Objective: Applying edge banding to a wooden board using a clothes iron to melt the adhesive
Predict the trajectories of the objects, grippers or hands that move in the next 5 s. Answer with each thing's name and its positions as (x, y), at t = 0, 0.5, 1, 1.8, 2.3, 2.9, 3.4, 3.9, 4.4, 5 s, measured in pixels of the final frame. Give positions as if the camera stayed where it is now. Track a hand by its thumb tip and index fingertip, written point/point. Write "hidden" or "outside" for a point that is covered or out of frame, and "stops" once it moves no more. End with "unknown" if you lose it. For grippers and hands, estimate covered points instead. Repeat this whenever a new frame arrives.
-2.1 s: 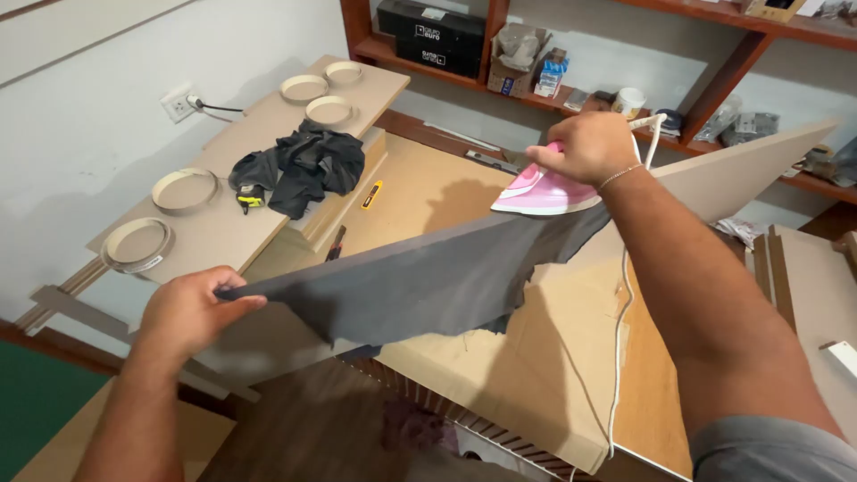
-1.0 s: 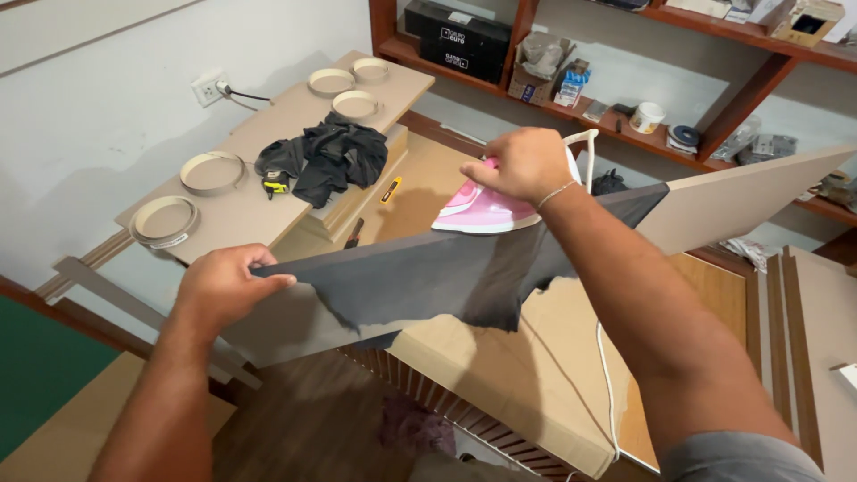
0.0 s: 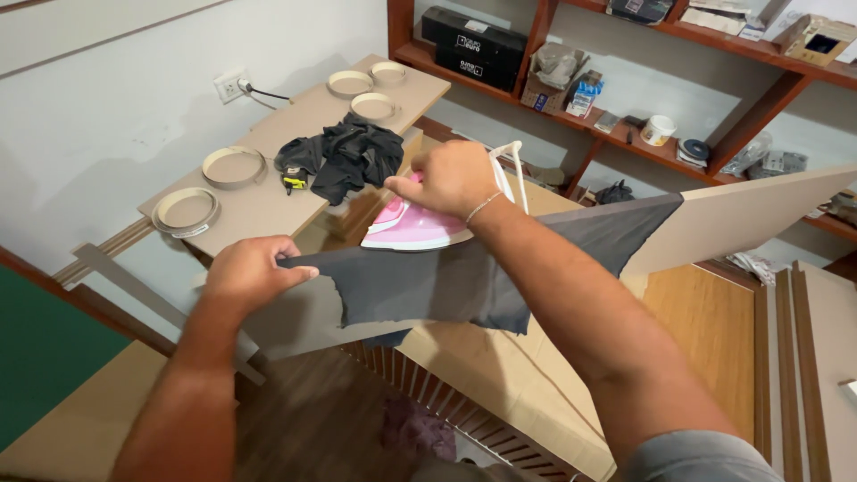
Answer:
pink and white clothes iron: (426, 221) (387, 228) (413, 235) (515, 216) (569, 208) (610, 199) (636, 194) (644, 190) (596, 201) (480, 215)
gray pressing cloth: (435, 285) (426, 290) (432, 293) (456, 283) (459, 275) (462, 271) (469, 272) (471, 271) (466, 278) (448, 286)
long beige wooden board: (569, 254) (567, 258) (574, 266) (577, 260) (584, 256) (583, 256) (588, 255) (587, 254) (576, 260) (550, 264)
right hand: (392, 182)/(424, 186) (348, 197)/(382, 195) (373, 207)/(411, 200) (492, 185)/(524, 184) (551, 173)/(584, 175) (597, 162)/(626, 167) (626, 157)/(648, 155) (638, 153)/(671, 166) (579, 168)/(604, 170) (451, 179)/(480, 179)

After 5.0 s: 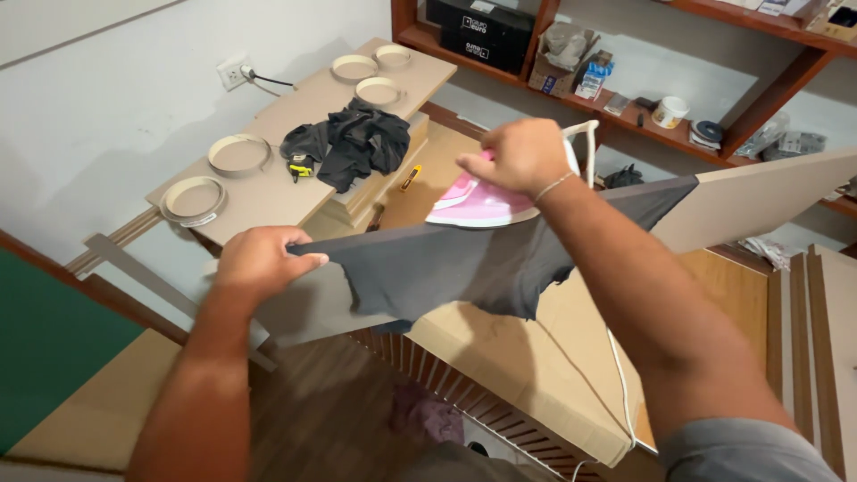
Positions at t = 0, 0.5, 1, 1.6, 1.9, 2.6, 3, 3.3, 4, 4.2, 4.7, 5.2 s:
pink and white clothes iron: (490, 198) (401, 215) (448, 216) (600, 183) (644, 176) (740, 208) (734, 324) (753, 342) (735, 346) stops
gray pressing cloth: (458, 270) (453, 278) (470, 275) (474, 255) (476, 253) (473, 258) (487, 253) (485, 252) (518, 244) (514, 252) (442, 278) (403, 279)
long beige wooden board: (562, 248) (584, 244) (594, 241) (605, 237) (605, 234) (616, 239) (617, 233) (612, 239) (640, 229) (646, 232) (602, 245) (577, 250)
small white block: outside outside outside outside outside outside outside outside outside outside outside (701, 187)
left hand: (319, 259)/(311, 251) (318, 256)/(309, 248) (320, 259)/(310, 251) (319, 255)/(305, 258) (320, 258)/(303, 259) (312, 258)/(297, 261) (310, 259)/(295, 264) (308, 266)/(294, 265) (436, 249)/(416, 240) (426, 257)/(404, 247) (324, 274)/(308, 272) (274, 287)/(263, 280)
right hand: (461, 162)/(490, 162) (359, 183)/(398, 181) (417, 185)/(454, 182) (575, 149)/(611, 156) (632, 139)/(666, 150) (763, 175)/(765, 209) (782, 326)/(758, 328) (795, 359)/(769, 351) outside outside outside (692, 214)/(691, 177)

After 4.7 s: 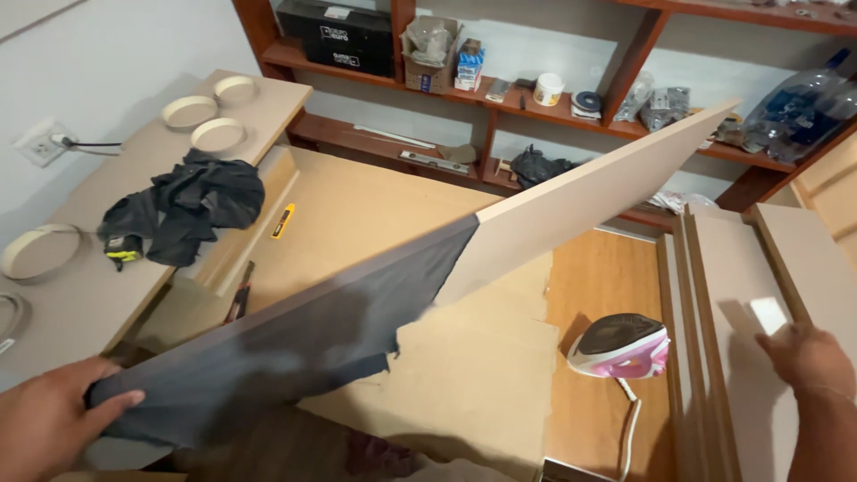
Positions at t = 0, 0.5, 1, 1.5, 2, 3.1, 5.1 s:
gray pressing cloth: (308, 341) (269, 351) (199, 399) (146, 407) (106, 429) outside (86, 409)
long beige wooden board: (475, 261) (453, 271) (429, 277) (412, 276) (401, 285) (299, 316) (434, 277)
small white block: (773, 319) (518, 209) (467, 225) (451, 224) (455, 223) (165, 351) (499, 192)
left hand: (140, 388)/(123, 389) (85, 418)/(73, 411) outside (376, 292)/(358, 257) (192, 365)/(173, 353) (80, 385)/(40, 419) (145, 417)/(85, 429)
right hand: (759, 330)/(792, 337) (531, 228)/(522, 188) (489, 238)/(461, 215) (452, 258)/(456, 213) (456, 259)/(465, 211) (209, 380)/(206, 330) (498, 223)/(489, 182)

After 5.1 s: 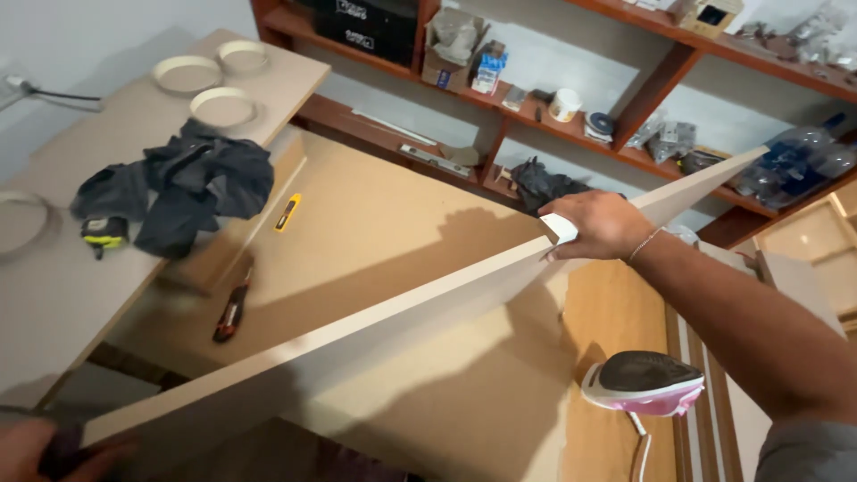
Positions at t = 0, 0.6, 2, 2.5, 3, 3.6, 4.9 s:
gray pressing cloth: (60, 442) (89, 462) (73, 463) (59, 466) (47, 469) (72, 465) hidden
long beige wooden board: (462, 301) (386, 338) (392, 338) (422, 321) (445, 308) (369, 342) hidden
small white block: (561, 229) (416, 290) (386, 318) (522, 260) (559, 239) (363, 312) (468, 278)
left hand: (133, 450)/(59, 466) (145, 441)/(49, 478) (134, 453)/outside unknown
right hand: (549, 258)/(540, 213) (413, 324)/(403, 283) (376, 344)/(402, 303) (499, 282)/(523, 254) (542, 272)/(554, 238) (350, 351)/(372, 301) (446, 303)/(471, 268)

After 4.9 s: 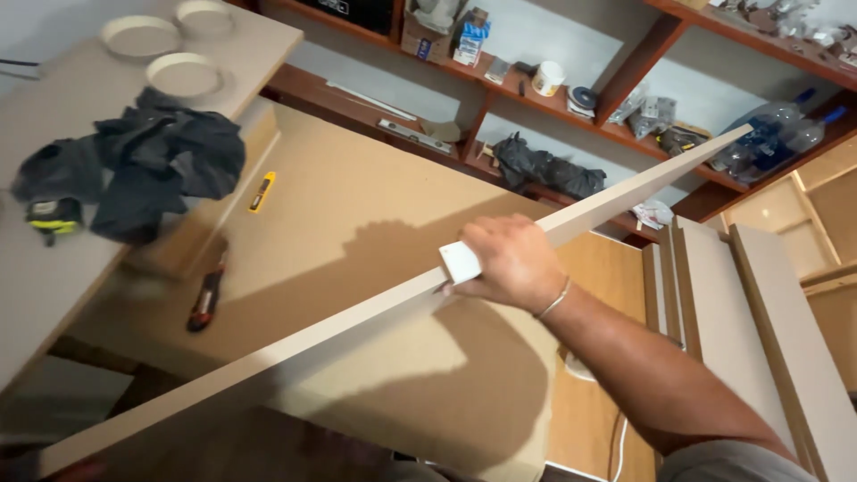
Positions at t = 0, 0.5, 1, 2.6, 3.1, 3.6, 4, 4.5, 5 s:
gray pressing cloth: hidden hidden (32, 473) hidden hidden (178, 442) (178, 442) (124, 431) (197, 420)
long beige wooden board: hidden hidden (427, 294) hidden hidden (454, 296) (448, 305) (494, 302) (498, 295)
small white block: (462, 262) (601, 188) (514, 236) (335, 314) (374, 309) (471, 258) (456, 267) (426, 300) (454, 375)
right hand: (440, 288)/(465, 251) (577, 218)/(595, 184) (492, 269)/(512, 232) (345, 330)/(347, 288) (373, 327)/(380, 279) (457, 282)/(467, 245) (451, 285)/(461, 256) (405, 301)/(417, 267) (444, 395)/(450, 353)

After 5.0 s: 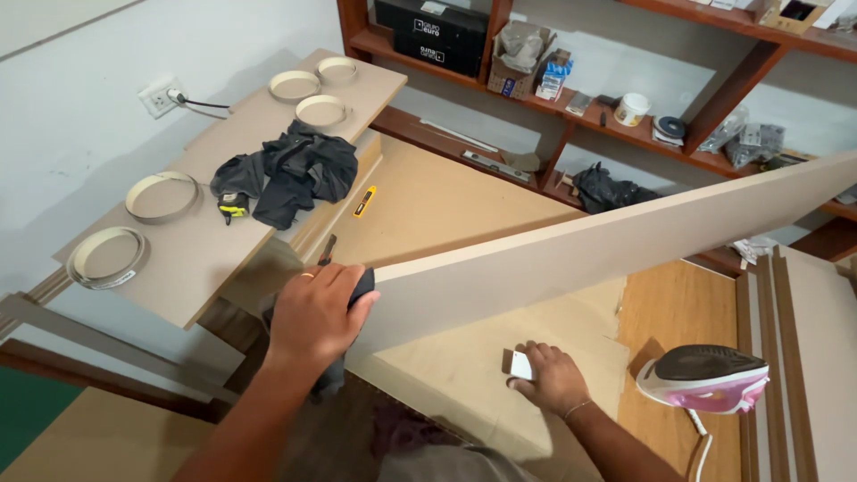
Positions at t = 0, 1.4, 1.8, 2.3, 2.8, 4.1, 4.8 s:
gray pressing cloth: (321, 335) (361, 325) (364, 333) (334, 333) (320, 334) (196, 343) (248, 236)
long beige wooden board: (562, 268) (578, 258) (573, 263) (538, 276) (532, 274) stops
left hand: (372, 294)/(359, 268) (390, 259)/(382, 245) (345, 288)/(332, 286) (284, 365)/(252, 346) (344, 393)/(363, 378) (57, 328)/(25, 313) (119, 151)/(81, 62)
right hand: (510, 386)/(519, 348) (457, 292)/(459, 239) (430, 270)/(445, 252) (415, 258)/(425, 261) (415, 246)/(427, 260) (416, 250)/(423, 256) (450, 202)/(452, 219)

